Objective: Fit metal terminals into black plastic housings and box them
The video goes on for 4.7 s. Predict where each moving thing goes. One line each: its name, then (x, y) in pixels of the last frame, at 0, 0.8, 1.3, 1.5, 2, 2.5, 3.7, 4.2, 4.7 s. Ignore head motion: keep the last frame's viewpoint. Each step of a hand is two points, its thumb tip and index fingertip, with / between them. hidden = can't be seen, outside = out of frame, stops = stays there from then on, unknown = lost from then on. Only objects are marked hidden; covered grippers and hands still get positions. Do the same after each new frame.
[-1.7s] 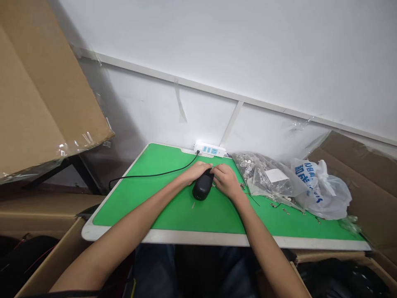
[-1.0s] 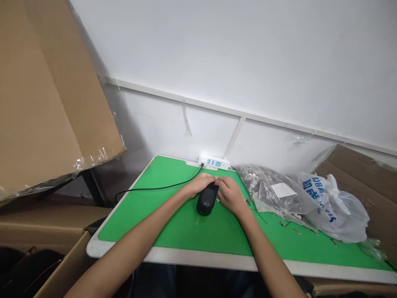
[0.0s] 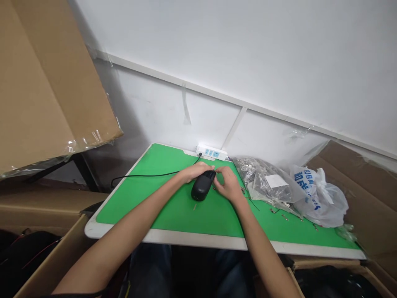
black plastic housing: (203, 185) (200, 185) (201, 187) (202, 185) (221, 164) (218, 171) (220, 163) (232, 171) (236, 175)
left hand: (219, 168)/(210, 174) (218, 169)/(212, 175) (218, 171)/(210, 175) (217, 169)/(212, 173) (212, 161)/(215, 160) (219, 165)/(216, 166) (215, 165)/(215, 162) (227, 166)/(226, 168) (232, 187)/(232, 179)
right hand: (215, 176)/(213, 173) (214, 177)/(212, 173) (214, 178)/(211, 173) (216, 176)/(212, 171) (223, 171)/(230, 164) (213, 175)/(215, 168) (216, 174)/(217, 165) (247, 161)/(237, 161) (242, 160)/(234, 159)

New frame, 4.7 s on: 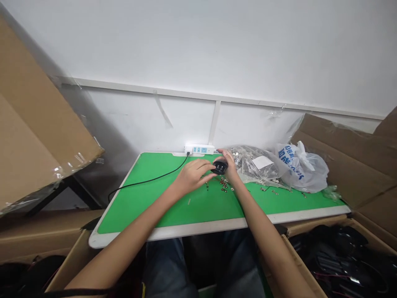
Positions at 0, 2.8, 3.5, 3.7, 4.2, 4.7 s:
black plastic housing: (220, 166) (201, 239) (241, 254) (238, 265) outside (184, 233)
left hand: (215, 177)/(215, 170) (145, 293)/(173, 277) (190, 222)/(198, 214) (190, 226)/(197, 219) (190, 232)/(199, 229) (143, 259)/(142, 259)
right hand: (224, 151)/(218, 151) (245, 237)/(204, 214) (231, 285)/(266, 235) (214, 297)/(262, 244) outside/(270, 285) (215, 224)/(197, 203)

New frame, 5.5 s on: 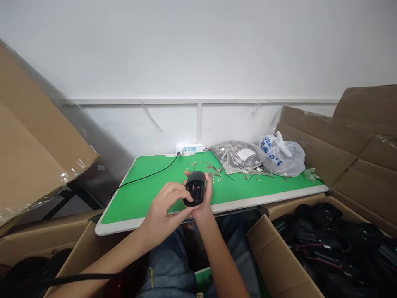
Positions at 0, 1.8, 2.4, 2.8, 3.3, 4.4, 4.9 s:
black plastic housing: (195, 189) (204, 207) (181, 230) (189, 222) (177, 236) hidden hidden
left hand: (192, 204)/(192, 203) (184, 212)/(188, 215) (164, 200)/(174, 198) (170, 230)/(179, 209) (173, 262)/(171, 225) unknown
right hand: (204, 172)/(188, 174) (209, 218)/(204, 177) (177, 254)/(201, 229) (210, 234)/(209, 208) (196, 226)/(182, 209) unknown

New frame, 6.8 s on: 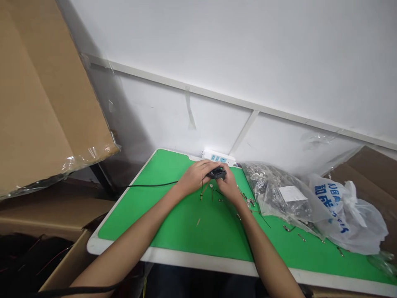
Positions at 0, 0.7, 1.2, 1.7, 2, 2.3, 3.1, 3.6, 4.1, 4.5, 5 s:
black plastic housing: (216, 173) (214, 174) (209, 163) (209, 164) (208, 165) (209, 165) (215, 169) (215, 170) (215, 173) (217, 173) (210, 171)
left hand: (212, 175)/(222, 162) (210, 172)/(221, 164) (209, 167)/(213, 156) unknown
right hand: (215, 173)/(214, 165) (209, 186)/(213, 184) (219, 170)/(218, 170) (214, 169)/(214, 170) (212, 170)/(212, 172) (213, 171)/(212, 172) (216, 170)/(214, 171) (218, 170)/(219, 173) (218, 173)/(218, 175) (219, 173)/(217, 174) (214, 175)/(214, 178)

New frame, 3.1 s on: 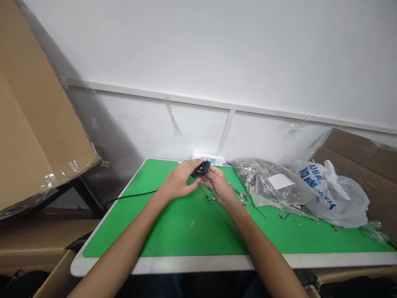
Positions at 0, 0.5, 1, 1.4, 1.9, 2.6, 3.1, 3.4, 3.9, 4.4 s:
black plastic housing: (202, 169) (202, 170) (202, 173) (204, 172) (198, 172) (198, 178) (198, 182) (199, 183) (199, 184) (200, 186)
left hand: (200, 179)/(206, 160) (202, 179)/(205, 161) (203, 183)/(205, 164) (203, 181)/(208, 164) (202, 178)/(204, 167) (201, 172)/(203, 176) (203, 174)/(206, 181) (204, 176)/(206, 183) stops
right hand: (202, 169)/(202, 171) (204, 169)/(206, 173) (204, 171)/(206, 175) (205, 171)/(205, 174) (201, 174)/(202, 177) (205, 181)/(203, 180) (194, 195)/(200, 186) (193, 197)/(201, 187) (194, 200)/(202, 189) (197, 201)/(202, 191)

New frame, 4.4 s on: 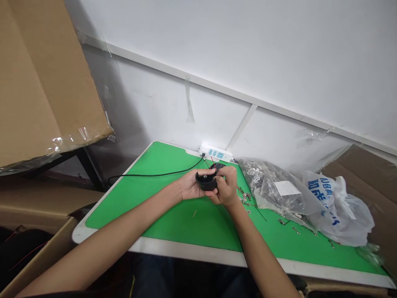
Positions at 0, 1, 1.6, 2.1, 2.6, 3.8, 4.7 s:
black plastic housing: (209, 178) (210, 179) (209, 163) (216, 164) (218, 169) (206, 160) (202, 168)
left hand: (217, 172)/(217, 177) (216, 173)/(216, 179) (213, 162)/(212, 159) (213, 175)/(219, 151) (218, 182)/(221, 160) (211, 166)/(209, 152) (217, 168)/(211, 168)
right hand: (205, 192)/(210, 182) (207, 195)/(210, 184) (231, 169)/(224, 165) (218, 162)/(214, 170) (219, 166)/(213, 171) (225, 160)/(218, 168) (216, 167)/(215, 172)

